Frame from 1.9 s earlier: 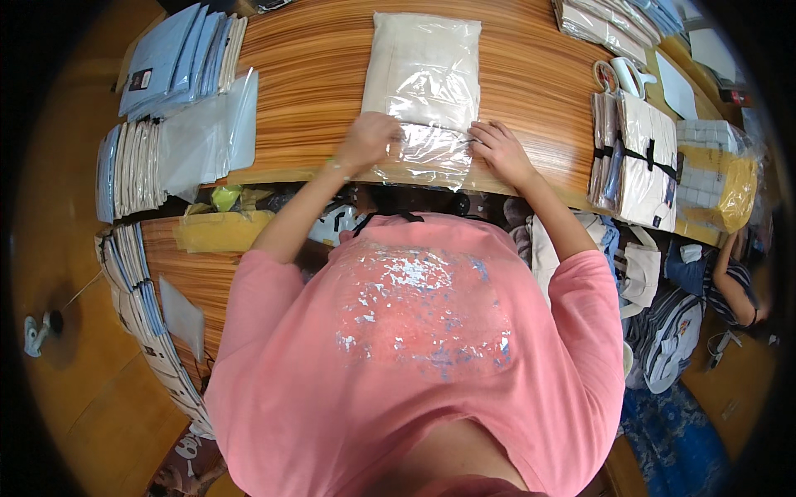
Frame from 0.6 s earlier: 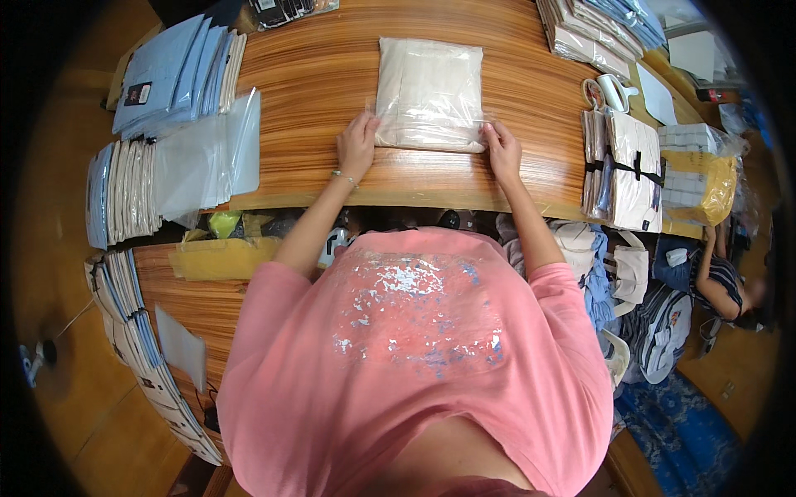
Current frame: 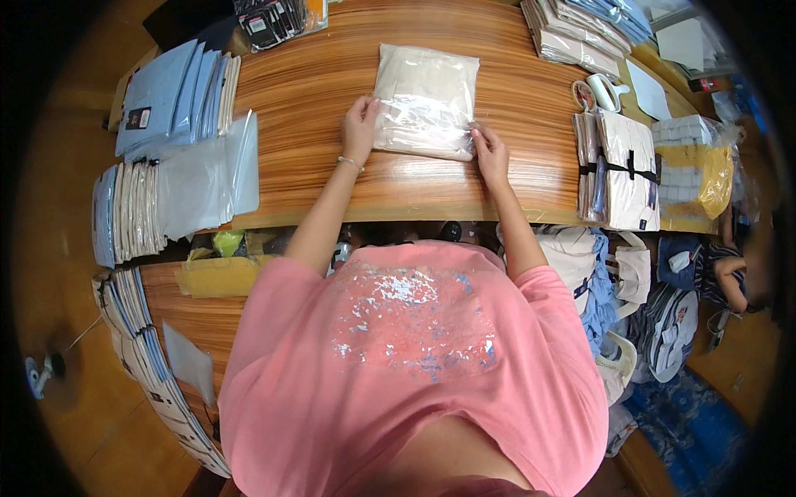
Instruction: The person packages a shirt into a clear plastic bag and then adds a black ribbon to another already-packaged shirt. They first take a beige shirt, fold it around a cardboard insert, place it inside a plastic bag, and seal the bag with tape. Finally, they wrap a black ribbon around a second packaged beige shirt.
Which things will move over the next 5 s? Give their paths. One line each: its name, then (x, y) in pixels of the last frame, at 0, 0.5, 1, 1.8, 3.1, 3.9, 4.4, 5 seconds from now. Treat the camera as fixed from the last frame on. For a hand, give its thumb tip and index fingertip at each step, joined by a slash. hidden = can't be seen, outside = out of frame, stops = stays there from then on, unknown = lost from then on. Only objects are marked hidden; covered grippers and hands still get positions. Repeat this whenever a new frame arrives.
beige shirt in clear plastic bag: (425, 102) (426, 101) (425, 97) (434, 74) (434, 113) (436, 109) stops
left hand: (375, 101)/(377, 107) (378, 97)/(376, 104) (384, 102)/(377, 91) (392, 123)/(391, 94) (384, 114)/(378, 114) (380, 102)/(376, 106) (386, 107)/(385, 102) (390, 148)/(384, 118)
right hand: (475, 131)/(471, 129) (476, 119)/(473, 126) (466, 116)/(470, 114) (462, 123)/(452, 110) (486, 126)/(488, 129) (487, 118)/(489, 124) (481, 119)/(486, 119) (475, 159)/(486, 137)

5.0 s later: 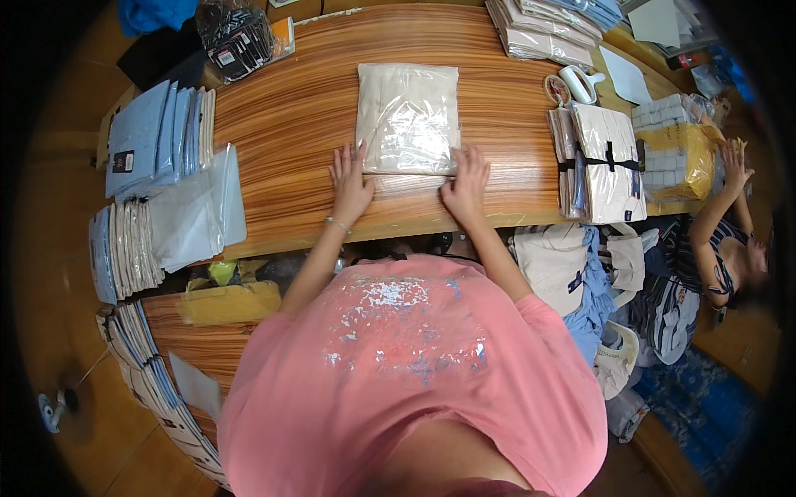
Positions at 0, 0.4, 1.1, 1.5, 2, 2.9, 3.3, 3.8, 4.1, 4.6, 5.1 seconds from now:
beige shirt in clear plastic bag: (408, 119) (403, 79) (417, 131) (419, 130) (425, 125) (352, 165) (168, 185) (56, 166) (105, 124) (106, 120) hidden
left hand: (366, 166)/(357, 137) (358, 80)/(344, 64) (412, 85)/(399, 70) (415, 81)/(402, 69) (414, 83)/(403, 71) (285, 199)/(247, 195) (149, 258)/(130, 241) (52, 196)/(48, 222) (96, 143)/(94, 141) (89, 119)/(73, 134) (324, 223)/(344, 195)
right hand: (451, 169)/(459, 146) (470, 84)/(466, 69) (410, 80)/(414, 67) (414, 79)/(417, 68) (413, 80)/(419, 67) (372, 138)/(367, 128) (164, 155)/(148, 129) unknown

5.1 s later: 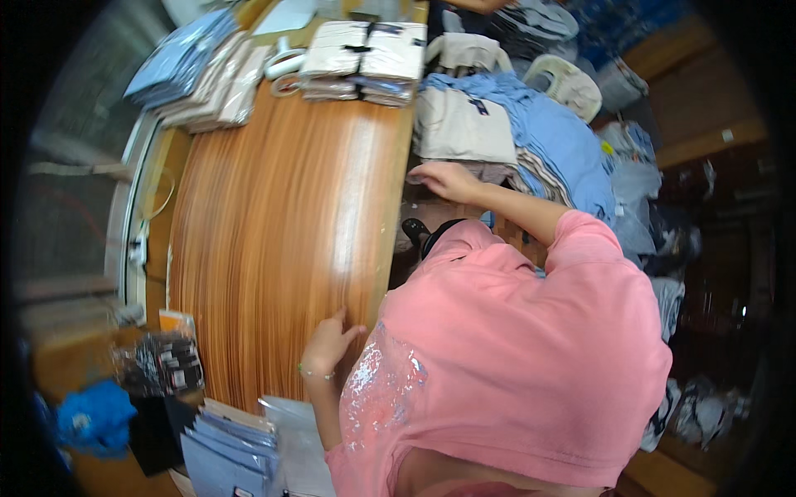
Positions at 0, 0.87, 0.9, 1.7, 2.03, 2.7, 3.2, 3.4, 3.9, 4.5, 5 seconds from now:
beige long-sleeved shirt with tag: (465, 127) (468, 123) (469, 123) (492, 93) (524, 27) (508, 109) (501, 108) (504, 130) (531, 103) (515, 31) (501, 151)
left hand: (361, 333)/(344, 306) (461, 130)/(460, 126) (461, 130)/(461, 127) (489, 71)/(488, 67) outside (485, 107)/(480, 102) (519, 139)/(522, 135) (496, 141)/(492, 119) (456, 131)/(452, 126) (457, 93)/(451, 91) (421, 190)/(414, 193)
right hand: (426, 181)/(413, 173) (466, 128)/(471, 132) (467, 128)/(472, 132) (490, 97)/(491, 96) (554, 0)/outside (512, 109)/(512, 106) (483, 109)/(472, 98) (485, 130)/(475, 129) (574, 66)/(566, 65) (585, 110)/(584, 107) (589, 102)/(580, 101)

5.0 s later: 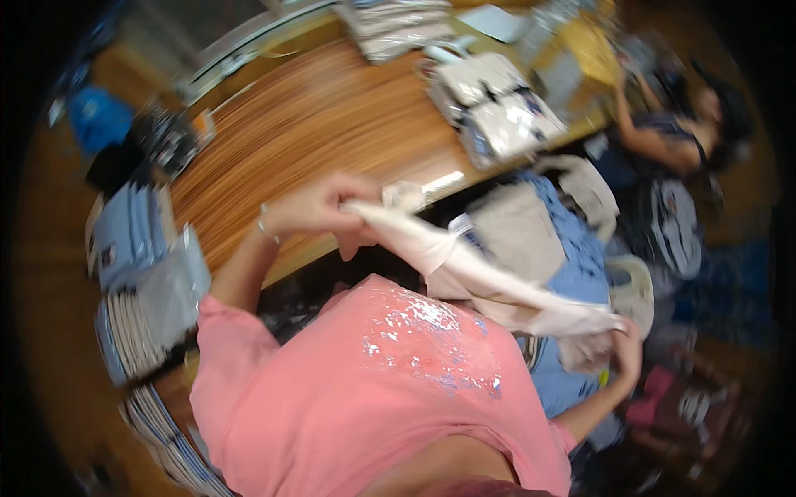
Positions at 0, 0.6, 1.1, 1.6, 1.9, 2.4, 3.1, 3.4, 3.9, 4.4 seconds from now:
beige long-sleeved shirt with tag: (485, 276) (323, 35) (227, 153) (252, 153) (256, 160) (252, 168) (257, 156) (254, 146) (221, 185) (170, 250)
left hand: (366, 227)/(368, 224) (131, 35)/(133, 17) (204, 232)/(188, 231) (258, 262)/(239, 262) (246, 253)/(235, 259) (200, 206)/(191, 211) (192, 181)/(188, 183) (215, 185)/(208, 175) (226, 251)/(213, 239) (185, 286)/(174, 284)

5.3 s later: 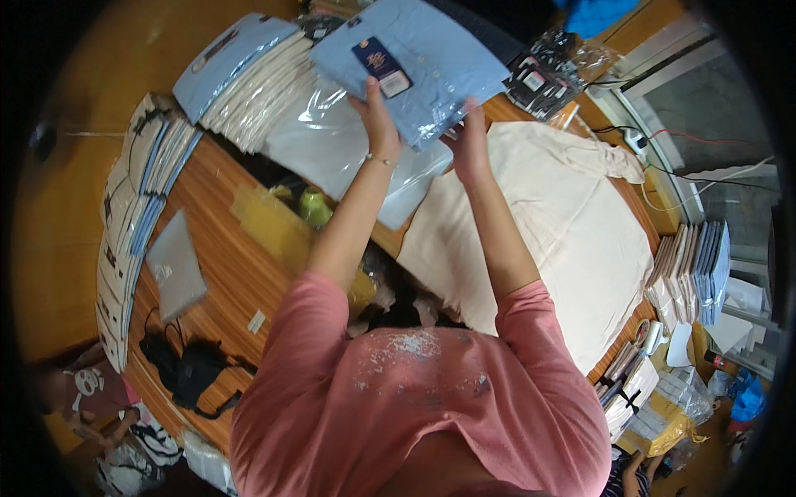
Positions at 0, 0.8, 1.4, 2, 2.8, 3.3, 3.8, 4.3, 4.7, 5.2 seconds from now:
beige long-sleeved shirt with tag: (547, 236) (547, 236) (547, 236) (547, 236) (547, 236) (547, 236) (547, 236) (547, 236) (548, 261) (549, 265)
stack of packaged blue shirts: (408, 68) (413, 20) (418, 17) (444, 16) (430, 74) stops
cardboard insert sheet: hidden hidden hidden hidden hidden hidden (485, 150) (534, 243) (604, 294) (552, 242)
left hand: (364, 86)/(348, 86) (378, 25)/(354, 53) (436, 32)/(391, 32) (426, 65)/(378, 63) (355, 153)/(346, 136) (323, 181)/(318, 171) (349, 170)/(335, 146) (450, 211)/(457, 192) (514, 143)/(522, 133) (429, 209)/(439, 188)
right hand: (466, 101)/(460, 97) (459, 33)/(457, 43) (477, 37)/(478, 43) (504, 28)/(489, 35) (362, 190)/(364, 184) (348, 200)/(352, 191) (604, 164)/(595, 162) (563, 272)/(569, 263) (612, 328)/(618, 320) (583, 274)/(595, 270)

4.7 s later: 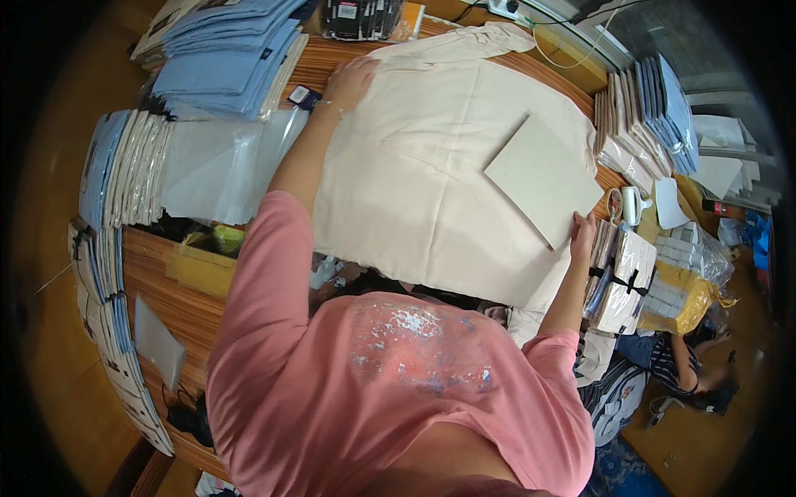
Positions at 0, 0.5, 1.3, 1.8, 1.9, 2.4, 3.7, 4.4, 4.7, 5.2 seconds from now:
beige long-sleeved shirt with tag: (450, 174) (441, 178) (444, 186) (444, 186) (444, 186) (444, 186) (473, 161) (482, 164) (464, 197) (444, 185)
cardboard insert sheet: (544, 180) (442, 153) (377, 148) (373, 151) (374, 152) (374, 156) (347, 106) (354, 108) (339, 168) (334, 154)
left hand: (367, 78)/(372, 64) (306, 186)/(304, 162) (354, 191)/(352, 166) (352, 193)/(350, 168) (350, 194)/(346, 169) (347, 200)/(342, 178) (434, 158)/(440, 138) (422, 157)/(428, 144) (420, 201)/(426, 185) (353, 186)/(336, 167)
right hand: (575, 212)/(580, 201) (503, 170)/(521, 159) (435, 152)/(441, 146) (428, 158)/(437, 134) (428, 159)/(436, 137) (440, 164)/(452, 142) (594, 230)/(587, 223) (539, 232)/(557, 217) (540, 257)/(561, 242) (315, 119)/(330, 109)

